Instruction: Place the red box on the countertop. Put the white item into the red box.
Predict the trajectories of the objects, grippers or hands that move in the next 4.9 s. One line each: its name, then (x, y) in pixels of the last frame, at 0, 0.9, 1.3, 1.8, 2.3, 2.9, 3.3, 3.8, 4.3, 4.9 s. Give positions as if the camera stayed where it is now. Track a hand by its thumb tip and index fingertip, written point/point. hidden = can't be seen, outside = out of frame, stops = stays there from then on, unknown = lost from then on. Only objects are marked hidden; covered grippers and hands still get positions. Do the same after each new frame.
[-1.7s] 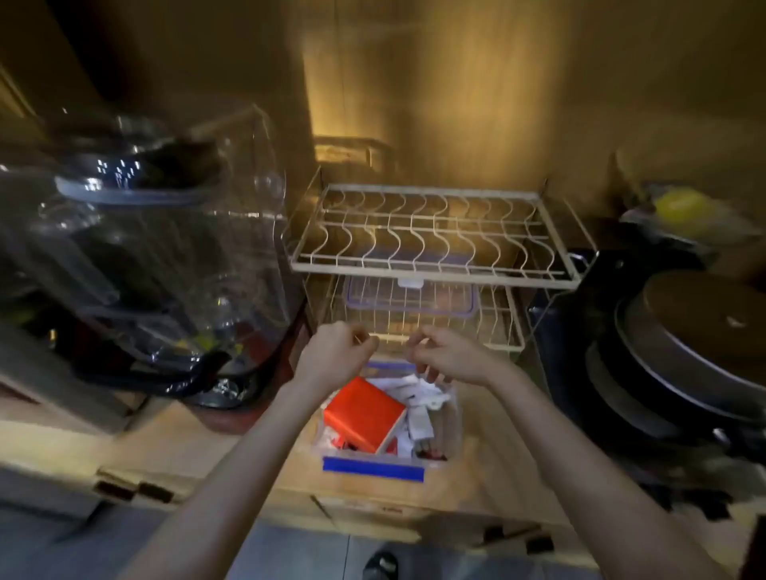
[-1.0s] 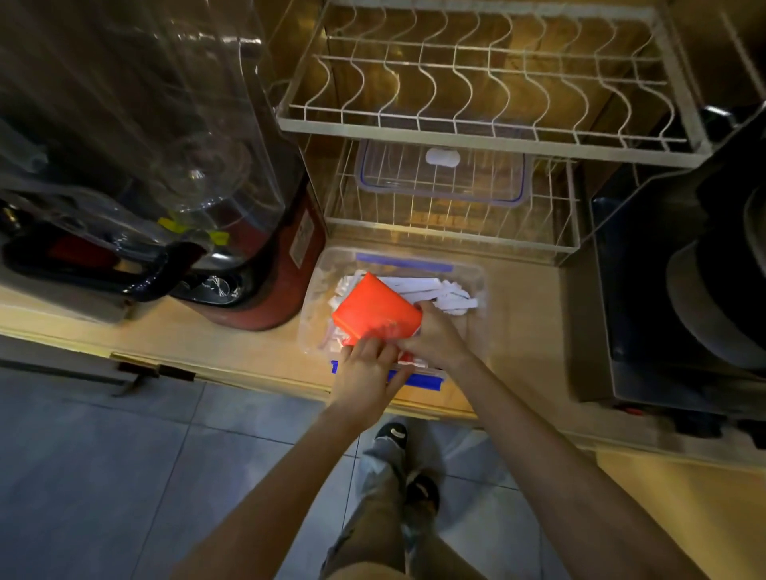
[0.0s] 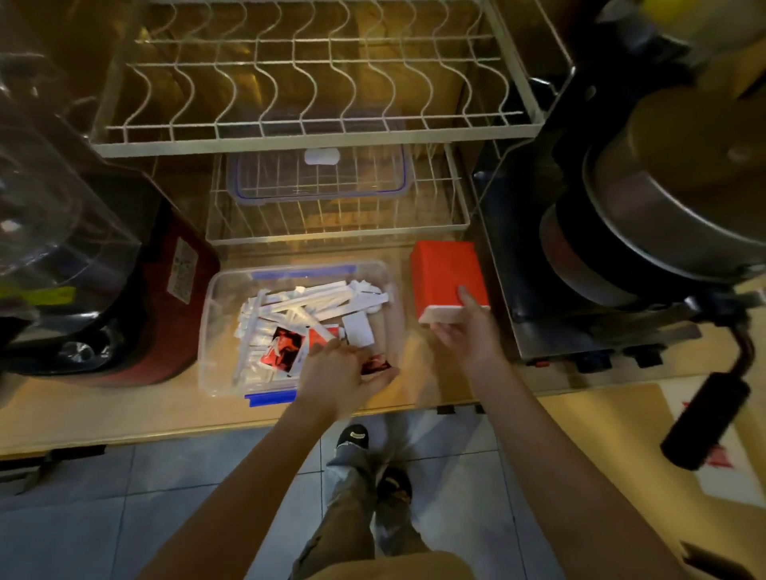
red box: (449, 281) (427, 290) stops
white charger plug: (358, 329) (358, 329) (358, 329) (352, 316) (429, 275) stops
white earbud case with black dot: hidden hidden hidden hidden (374, 299) (376, 298) (378, 304) (425, 292) (429, 306) (422, 300)
red and black cards: (283, 349) (283, 349) (283, 349) (283, 349) (283, 349) (283, 349) (283, 349) (283, 349) (283, 349) (304, 335)
bunch of white paper-wrapped strips: (305, 316) (305, 316) (305, 316) (305, 316) (305, 316) (305, 316) (305, 316) (305, 316) (305, 316) (310, 288)
left hand: (395, 370)/(374, 355) (353, 339)/(353, 358) (304, 345)/(302, 326) (312, 337)/(315, 319) (360, 295)/(372, 285) (365, 316)/(373, 279) (372, 309)/(370, 292) (422, 310)/(425, 277) (428, 316)/(434, 284) (308, 315)/(308, 310)
right hand: (453, 288)/(454, 299) (351, 307)/(350, 290) (344, 327)/(367, 310) (339, 322)/(360, 312) (417, 281)/(437, 261) (428, 287)/(440, 256) (438, 286)/(450, 261) (455, 289)/(451, 267) (447, 279)/(451, 263) (348, 299)/(344, 295)

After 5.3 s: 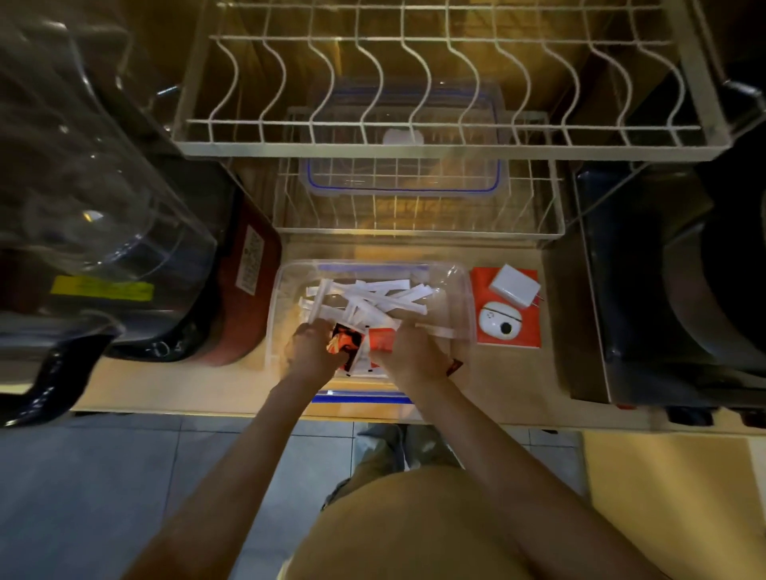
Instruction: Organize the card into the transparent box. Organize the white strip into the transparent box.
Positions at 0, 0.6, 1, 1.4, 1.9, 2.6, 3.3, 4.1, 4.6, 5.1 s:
red and black cards: (347, 343) (348, 338) (360, 334) (365, 338) (375, 347) (396, 345) (401, 344) (393, 320) (422, 334) (437, 360)
left hand: (345, 354)/(331, 331) (347, 333)/(337, 324) (366, 318)/(381, 316) (371, 329)/(380, 322) (373, 334)/(367, 304) (382, 331)/(398, 316) (400, 334)/(406, 308) (382, 324)/(381, 310) (409, 331)/(401, 342) (433, 351)/(425, 350)
right hand: (369, 349)/(394, 334) (386, 344)/(387, 329) (371, 326)/(371, 305) (384, 344)/(376, 326) (434, 373)/(429, 371) (433, 331)/(417, 337) (430, 310)/(416, 305) (412, 322)/(403, 308) (451, 304)/(441, 304) (467, 325)/(458, 312)

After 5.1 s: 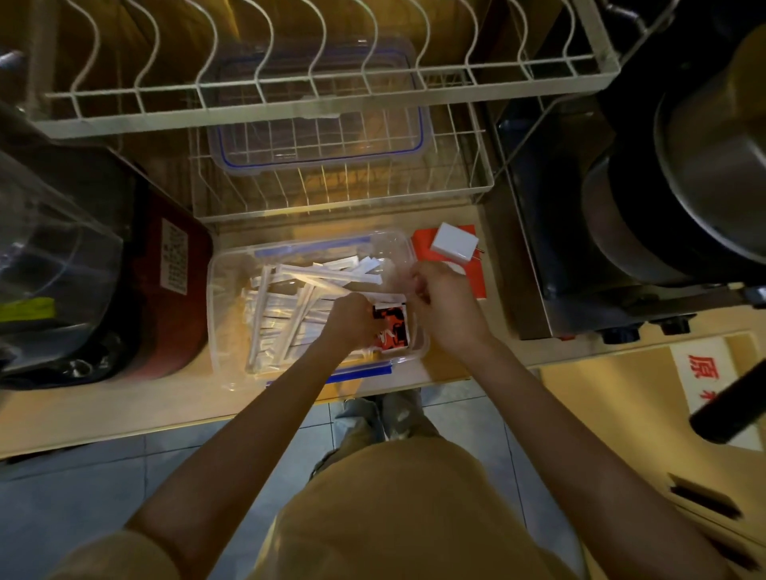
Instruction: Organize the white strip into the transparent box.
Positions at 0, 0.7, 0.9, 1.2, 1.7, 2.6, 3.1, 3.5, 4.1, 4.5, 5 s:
red and black cards: (390, 328) (358, 303) (362, 303) (365, 318) (370, 341) (364, 346) (358, 333) (354, 322) stops
bunch of white paper-wrapped strips: (305, 305) (305, 305) (305, 305) (304, 298) (299, 300) (299, 300) (299, 300) (321, 308) (320, 316) (315, 319) (318, 310)
left hand: (386, 319)/(379, 320) (354, 304)/(369, 295) (365, 301)/(379, 283) (359, 288)/(367, 274) (376, 333)/(373, 309) (357, 330)/(363, 309) (353, 343)/(357, 307) (314, 324)/(274, 272) (267, 324)/(262, 284) (259, 318)/(267, 312) (310, 330)/(323, 314)
right hand: (413, 288)/(403, 277) (373, 322)/(364, 312) (374, 324)/(363, 309) (375, 324)/(366, 305) (371, 309)/(367, 295) (365, 321)/(364, 293) (362, 318)/(359, 297) (350, 291)/(342, 250) (349, 280)/(339, 264) (351, 280)/(338, 260) (365, 270)/(354, 260)

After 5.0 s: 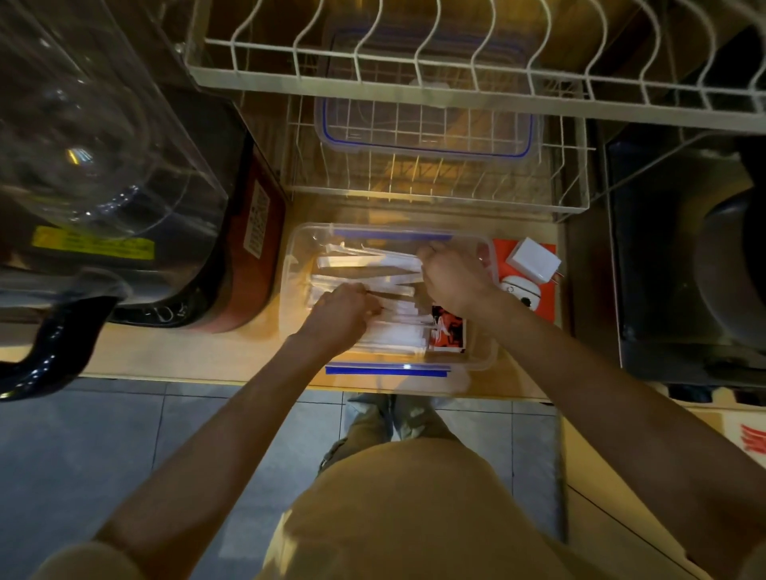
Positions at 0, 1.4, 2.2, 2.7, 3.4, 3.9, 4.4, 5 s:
bunch of white paper-wrapped strips: (377, 299) (379, 301) (414, 257) (401, 259) (397, 262) (401, 258) (414, 250) (391, 303)
left hand: (368, 318)/(382, 304) (385, 310)/(394, 273) (415, 280)/(408, 275) (401, 291)/(404, 257) (414, 284)/(412, 260) (411, 287)/(414, 263) (419, 289)/(417, 252) (368, 309)/(364, 298)
right hand: (435, 270)/(424, 256) (431, 313)/(436, 291) (396, 275)/(398, 265) (365, 269)/(380, 237) (370, 279)/(384, 214) (371, 264)/(376, 228) (382, 256)/(393, 225) (375, 320)/(379, 285)

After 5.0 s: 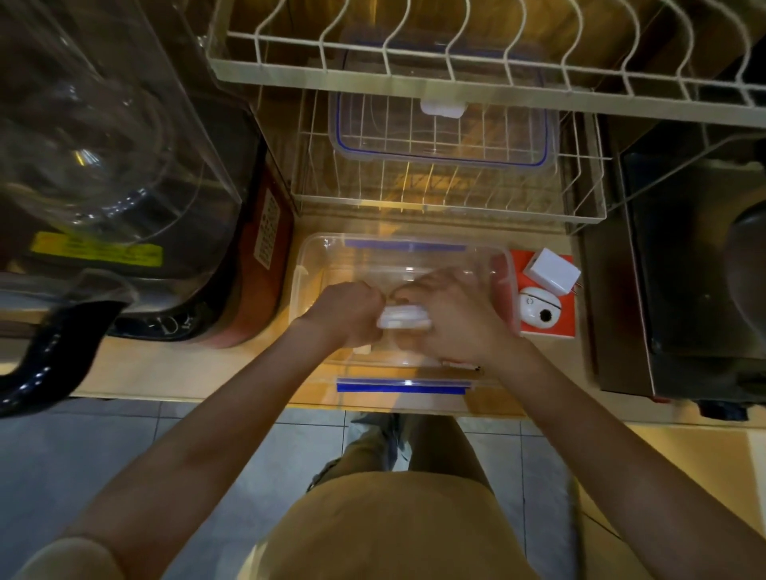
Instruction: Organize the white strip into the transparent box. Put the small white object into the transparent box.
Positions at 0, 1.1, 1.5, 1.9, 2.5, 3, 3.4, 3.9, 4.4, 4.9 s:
white charger plug: (553, 271) (553, 271) (553, 271) (553, 271) (553, 271) (553, 271) (553, 271) (572, 269) (566, 273) (514, 253)
white earbud case with black dot: (540, 309) (540, 309) (540, 309) (540, 309) (540, 309) (540, 309) (540, 309) (546, 308) (543, 309) (566, 290)
bunch of white paper-wrapped strips: (402, 317) (381, 338) (381, 344) (392, 346) (396, 345) (397, 344) (391, 349) stops
left hand: (381, 322)/(376, 311) (376, 331)/(376, 310) (375, 325)/(371, 331) (377, 326)/(370, 317) (378, 328)/(368, 325) (378, 331)/(373, 321) (437, 290)/(425, 284) (588, 275)/(557, 249) (577, 288)/(547, 253) (516, 286)/(528, 225)
right hand: (390, 333)/(393, 297) (378, 364)/(375, 309) (384, 344)/(372, 325) (437, 288)/(426, 305) (424, 292)/(426, 325) (426, 321)/(427, 341) (487, 312)/(473, 315) (532, 301)/(563, 306) (528, 306)/(556, 303) (557, 290)/(580, 286)

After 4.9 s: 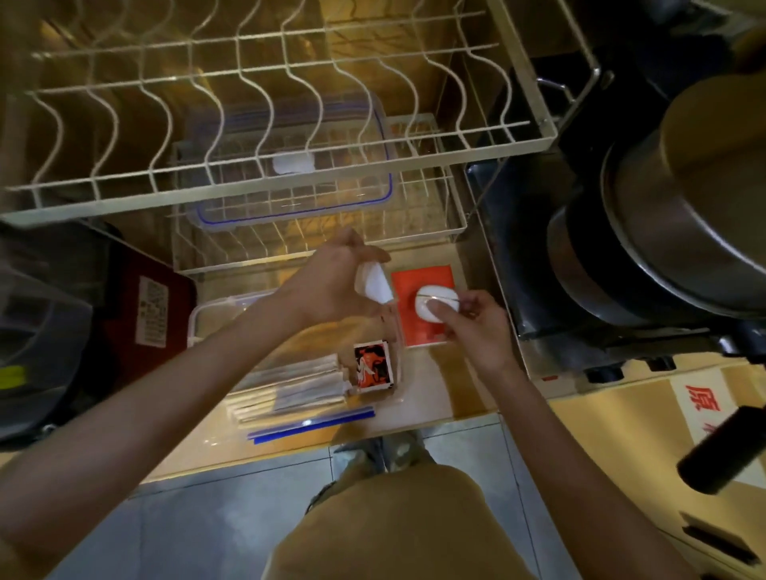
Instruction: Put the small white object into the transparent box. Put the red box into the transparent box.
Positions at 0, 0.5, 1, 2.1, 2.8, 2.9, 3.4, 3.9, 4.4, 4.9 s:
red box: (426, 305) (426, 305) (426, 305) (426, 305) (426, 305) (426, 305) (432, 307) (443, 268) (278, 329) (259, 347)
white charger plug: (376, 283) (335, 318) stops
white earbud case with black dot: (436, 303) (356, 308) (351, 305) (363, 306) stops
left hand: (379, 314)/(383, 255) (337, 342)/(335, 297) (328, 329)/(327, 302) (336, 335)/(335, 314) (391, 262)/(387, 266) (417, 255)/(413, 253) (435, 286)/(427, 273) (427, 246)/(406, 223) (253, 344)/(235, 330) (256, 378)/(211, 335)
right hand: (427, 305)/(447, 296) (351, 319)/(363, 281) (345, 310)/(364, 287) (343, 338)/(354, 304) (451, 318)/(446, 311) (456, 330)/(453, 325) (443, 328)/(435, 330) (461, 287)/(455, 279) (311, 326)/(296, 306) (288, 351)/(277, 320)

